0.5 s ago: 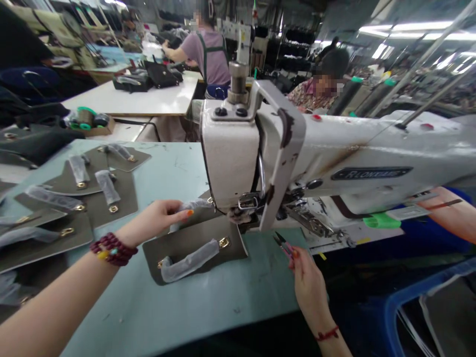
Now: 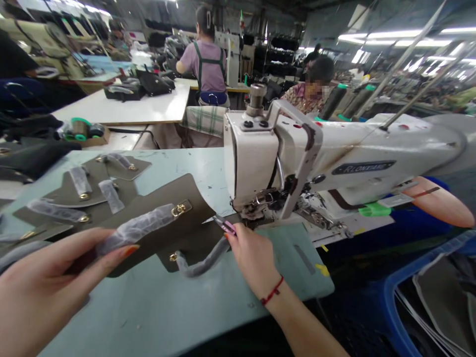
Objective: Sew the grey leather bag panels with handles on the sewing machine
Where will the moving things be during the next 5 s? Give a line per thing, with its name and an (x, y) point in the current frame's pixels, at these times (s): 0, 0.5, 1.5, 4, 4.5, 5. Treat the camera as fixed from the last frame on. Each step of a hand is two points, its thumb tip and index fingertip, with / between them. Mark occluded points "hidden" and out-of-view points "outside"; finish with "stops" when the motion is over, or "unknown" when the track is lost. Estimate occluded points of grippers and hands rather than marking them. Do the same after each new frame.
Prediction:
grey leather panel with wrapped handle: (202, 248) (202, 248) (193, 247) (197, 229) (206, 236) (202, 237)
pink thread snips: (225, 226) (283, 245) (292, 236) stops
right hand: (229, 234)/(233, 235) (285, 249)/(285, 240) (247, 236)/(248, 255) (242, 221)/(243, 247) (242, 222)/(248, 246) (246, 228)/(245, 244)

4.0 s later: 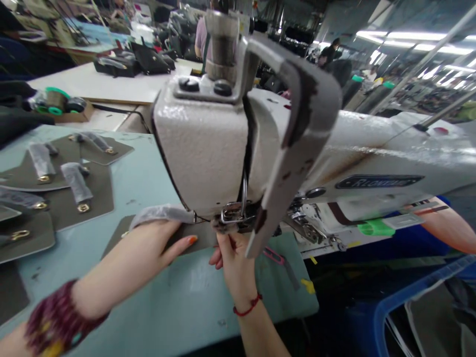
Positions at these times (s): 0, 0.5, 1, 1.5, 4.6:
grey leather panel with wrapped handle: (162, 234) (173, 243) (166, 244) (169, 239) (207, 300)
left hand: (188, 256)/(189, 238) (212, 242)/(211, 250) (210, 237)/(202, 257) (213, 227)/(203, 247) (206, 270)/(205, 248)
right hand: (220, 227)/(217, 259) (219, 228)/(222, 259) (222, 237)/(219, 255) (221, 231)/(216, 246) (226, 270)/(220, 290)

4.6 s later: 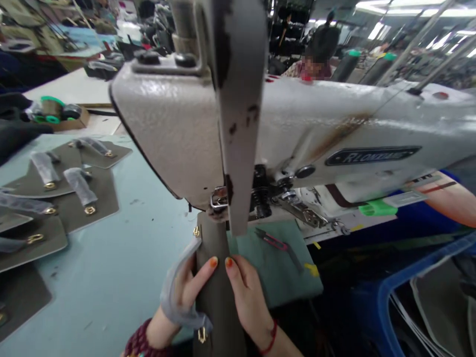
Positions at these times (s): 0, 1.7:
grey leather panel with wrapped handle: (214, 288) (203, 259)
left hand: (210, 260)/(209, 240) (212, 210)/(212, 205)
right hand: (229, 258)/(226, 277) (223, 226)/(222, 249)

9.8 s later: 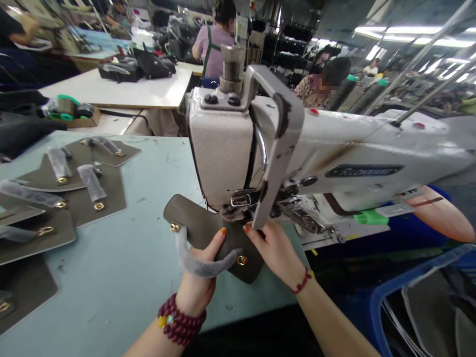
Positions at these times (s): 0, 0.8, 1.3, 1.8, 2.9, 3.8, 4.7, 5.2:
grey leather panel with wrapped handle: (212, 238) (212, 234) (214, 242) (212, 238) (206, 243) (201, 230) (197, 221) (187, 241)
left hand: (226, 230)/(215, 217) (225, 223)/(216, 214) (226, 217)/(225, 209) (220, 215)/(219, 208) (222, 252)/(223, 266) (222, 233)/(228, 241) (217, 217)/(213, 235) (236, 234)/(230, 229)
right hand: (249, 227)/(244, 229) (238, 224)/(239, 235) (234, 226)/(234, 242) (228, 231)/(232, 246) (231, 246)/(227, 265) (227, 228)/(224, 247) (226, 237)/(222, 252) (238, 240)/(237, 255)

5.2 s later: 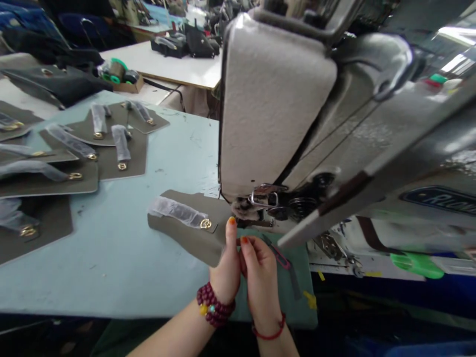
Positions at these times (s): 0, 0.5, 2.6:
grey leather panel with wrapped handle: (190, 224) (191, 220) (198, 204)
left hand: (241, 232)/(236, 224) (203, 238)/(213, 208) unknown
right hand: (242, 239)/(237, 255) (230, 221)/(230, 247) (235, 212)/(220, 229)

